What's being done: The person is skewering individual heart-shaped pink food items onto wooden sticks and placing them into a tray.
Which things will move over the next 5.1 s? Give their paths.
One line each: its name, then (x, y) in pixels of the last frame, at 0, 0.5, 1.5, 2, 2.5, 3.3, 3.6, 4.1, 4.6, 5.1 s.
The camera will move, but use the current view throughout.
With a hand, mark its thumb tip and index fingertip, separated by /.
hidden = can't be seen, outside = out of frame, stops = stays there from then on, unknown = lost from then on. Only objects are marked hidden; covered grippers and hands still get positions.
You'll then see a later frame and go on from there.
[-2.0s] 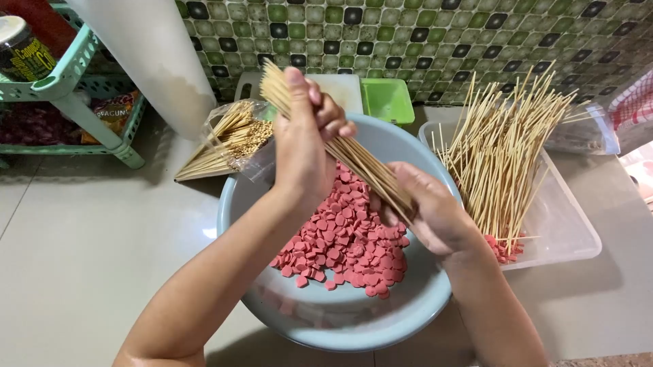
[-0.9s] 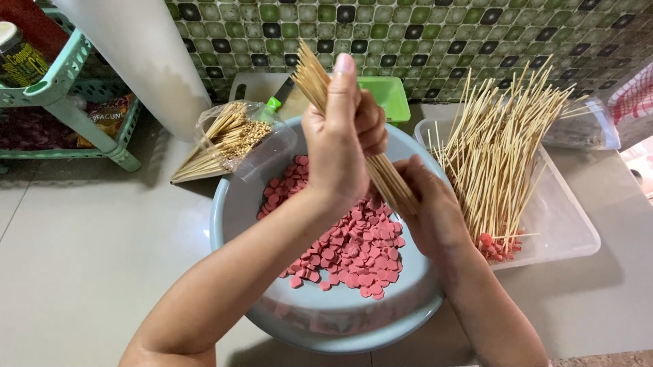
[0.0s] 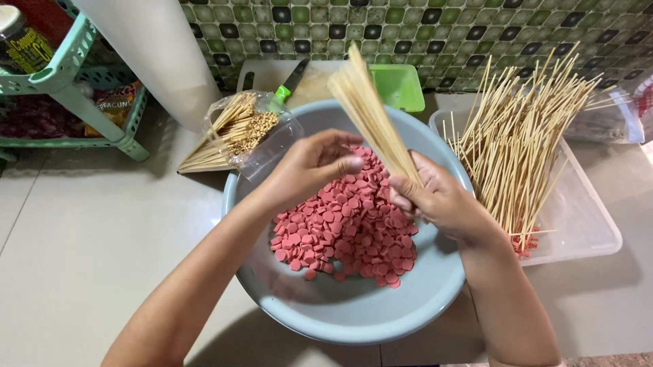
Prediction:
bundle of wooden skewers: (380, 131) (382, 133) (395, 125) (395, 122) (391, 128) (378, 140) stops
single wooden skewer: hidden (361, 149) (373, 150) (374, 148) (366, 155) (355, 167) (355, 166) (356, 168) (358, 170) (359, 174)
pink heart-shaped food piece: hidden hidden hidden hidden (312, 147) (309, 131) (311, 131) (311, 131) (310, 132) (312, 139)
left hand: (366, 166)/(365, 141) (348, 129)/(364, 132) (332, 189)/(334, 183) (342, 199)/(340, 189) (310, 150)/(316, 140) (304, 134)/(310, 123) (303, 137)/(311, 122) (300, 138)/(307, 118) (301, 136)/(307, 118) (299, 138)/(308, 123)
right hand: (389, 174)/(390, 181) (386, 172)/(378, 178) (392, 174)/(389, 162) (394, 173)/(391, 161) (390, 182)/(386, 170) (386, 192)/(380, 154) (383, 189)/(369, 164) (384, 191)/(370, 170) (382, 189)/(370, 177) (381, 191)/(371, 180)

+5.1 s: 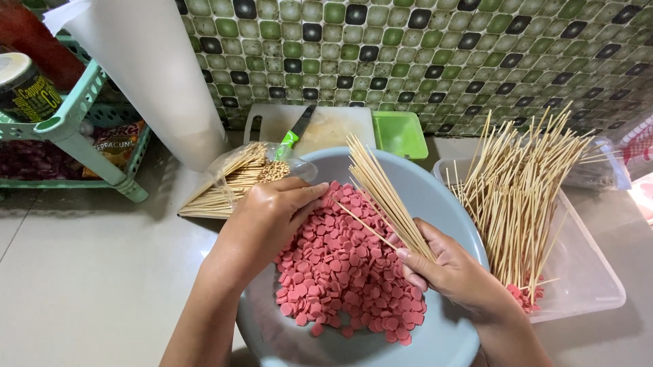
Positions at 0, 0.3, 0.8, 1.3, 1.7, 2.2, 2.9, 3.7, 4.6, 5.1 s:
bundle of wooden skewers: (391, 199) (390, 199) (388, 201) (391, 209) (530, 157) outside (630, 148) (443, 170) (381, 211) (380, 209)
single wooden skewer: (372, 230) (374, 232) (371, 232) (357, 226) (406, 217) (577, 210) (562, 254) hidden hidden hidden
pink heart-shaped food piece: (326, 196) (331, 199) (325, 201) (304, 196) (321, 213) (469, 214) (536, 298) hidden hidden hidden
left hand: (318, 202)/(327, 187) (325, 207)/(331, 192) (302, 209)/(320, 197) (290, 197)/(294, 194) (315, 218)/(313, 217) (333, 247)/(331, 233) (328, 239)/(325, 230) (320, 233)/(320, 225) (297, 249)/(295, 245) (301, 265)/(295, 255)
right hand: (399, 254)/(386, 240) (399, 254)/(392, 249) (399, 255)/(383, 237) (405, 264)/(391, 251) (504, 222)/(498, 229) outside (598, 186)/(592, 191) (460, 240)/(465, 191) (402, 262)/(392, 257) (402, 262)/(392, 254)

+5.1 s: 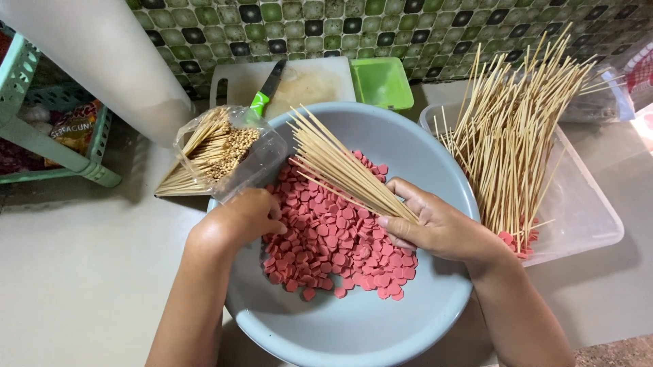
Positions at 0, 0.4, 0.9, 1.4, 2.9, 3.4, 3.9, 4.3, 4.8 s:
bundle of wooden skewers: (352, 165) (355, 162) (355, 163) (354, 163) (364, 150) (364, 148) (364, 151) (365, 150) (362, 155)
left hand: (284, 232)/(278, 223) (286, 226)/(283, 221) (293, 218)/(290, 203) (301, 207)/(298, 190) (299, 157)/(300, 147) (301, 162)/(304, 154) (308, 172)/(316, 165) (294, 160)/(307, 156) (290, 158)/(294, 156)
right hand: (379, 218)/(369, 212) (377, 216)/(369, 211) (378, 216)/(370, 210) (375, 214)/(371, 215) (376, 202)/(388, 222) (374, 200)/(385, 221) (374, 200)/(384, 223) (376, 203)/(385, 221) (375, 207)/(383, 220)

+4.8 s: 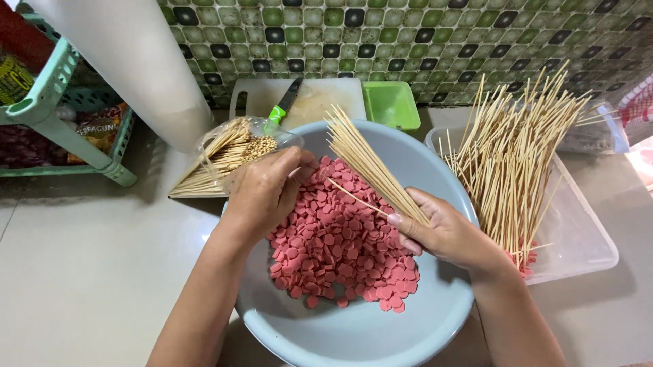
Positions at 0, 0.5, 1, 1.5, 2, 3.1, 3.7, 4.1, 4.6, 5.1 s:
bundle of wooden skewers: (377, 168) (465, 148) (540, 118) (549, 121) outside outside (630, 106) (432, 137) (378, 167) (379, 164)
single wooden skewer: (362, 201) (395, 191) (434, 197) (440, 196) (554, 173) (588, 193) (563, 214) stops
pink heart-shaped food piece: (315, 171) (317, 171) (341, 208) (343, 206) (422, 179) (510, 238) hidden hidden hidden hidden
left hand: (311, 167)/(314, 165) (302, 169)/(307, 173) (335, 211)/(334, 212) (334, 211)/(335, 212) (325, 209)/(322, 211) (318, 224)/(314, 218) (317, 224)/(311, 217) (317, 224)/(314, 223) (319, 226)/(315, 218) (309, 229)/(311, 213)
right hand: (387, 217)/(394, 230) (473, 217)/(464, 209) (517, 188)/(518, 185) (524, 188)/(528, 181) outside (643, 150)/(652, 162) (602, 149)/(601, 133) (439, 199)/(427, 184) (396, 214)/(395, 213) (395, 207)/(404, 224)

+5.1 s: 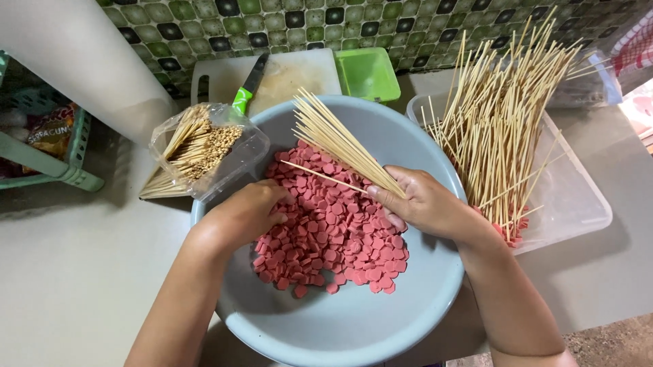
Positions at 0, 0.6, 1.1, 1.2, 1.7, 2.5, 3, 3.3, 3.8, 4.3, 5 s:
bundle of wooden skewers: (349, 145) (347, 150) (346, 151) (347, 151) (348, 152) (347, 150) (347, 147) (349, 146) (349, 147) (359, 149) (494, 79)
single wooden skewer: (329, 178) (329, 179) (329, 182) (329, 181) (331, 177) (334, 176) (339, 175) (341, 174) (341, 176) (338, 169) (387, 183)
pink heart-shaped food piece: hidden hidden hidden hidden hidden (278, 159) (284, 159) (288, 158) (290, 159) (281, 156) (313, 219)
left hand: (288, 218)/(289, 201) (271, 214)/(272, 198) (262, 214)/(272, 204) (261, 217)/(271, 203) (274, 200)/(279, 186) (275, 164)/(274, 146) (273, 166)/(279, 149) (277, 172)/(286, 152) (275, 165)/(285, 148) (266, 164)/(277, 151) (308, 223)/(309, 226)
right hand: (370, 190)/(382, 206) (369, 193)/(383, 209) (367, 196)/(380, 211) (367, 196)/(380, 211) (364, 195)/(378, 210) (363, 193)/(373, 209) (365, 190)/(377, 206) (367, 190)/(377, 204) (365, 190)/(374, 205) (380, 198)/(389, 214) (467, 156)/(469, 168)

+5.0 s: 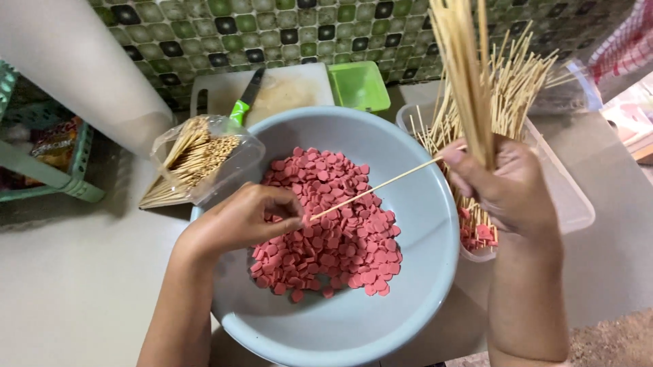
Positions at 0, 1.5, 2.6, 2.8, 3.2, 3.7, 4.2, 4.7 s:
bundle of wooden skewers: (469, 87) (589, 75) (338, 154) (335, 155) (332, 161) (331, 163) (342, 157) (345, 156)
single wooden skewer: (377, 187) (521, 187) hidden hidden hidden hidden hidden hidden
single wooden skewer: hidden hidden (319, 181) (317, 184) (311, 210) (310, 208) (320, 197) (325, 191)
left hand: (303, 224)/(303, 228) (287, 228)/(292, 208) (280, 214)/(279, 198) (276, 208)/(272, 195) (268, 212)/(264, 198) (257, 210)/(259, 206) (277, 194)/(275, 176) (286, 186)/(286, 172)
right hand: (448, 158)/(451, 168) (564, 109)/(553, 119) (363, 192)/(371, 207) (358, 192)/(370, 211) (346, 199)/(369, 212) (342, 203)/(369, 209) (352, 197)/(375, 202) (356, 189)/(379, 202)

